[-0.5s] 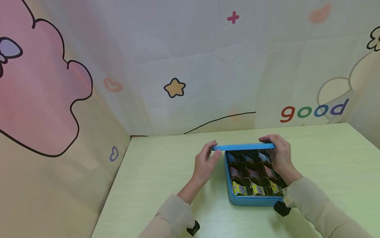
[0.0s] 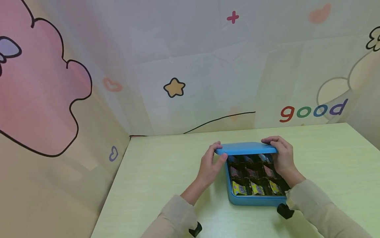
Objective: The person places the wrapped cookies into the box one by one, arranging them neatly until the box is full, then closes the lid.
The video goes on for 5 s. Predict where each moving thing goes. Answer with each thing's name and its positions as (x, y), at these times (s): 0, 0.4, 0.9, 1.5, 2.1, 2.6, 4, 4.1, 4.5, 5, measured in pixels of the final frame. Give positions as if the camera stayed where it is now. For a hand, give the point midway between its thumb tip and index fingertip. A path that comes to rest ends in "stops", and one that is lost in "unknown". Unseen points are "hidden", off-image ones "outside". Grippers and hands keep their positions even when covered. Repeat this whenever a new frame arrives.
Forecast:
blue square box lid: (246, 147) (247, 151) (250, 154) (256, 154) (258, 156) (257, 159) (258, 166) (258, 167) stops
left hand: (225, 148) (227, 152) (231, 157) (239, 157) (242, 161) (243, 165) (241, 175) (241, 176) (241, 179) (241, 180)
right hand: (263, 138) (264, 139) (266, 142) (273, 142) (273, 145) (273, 147) (275, 157) stops

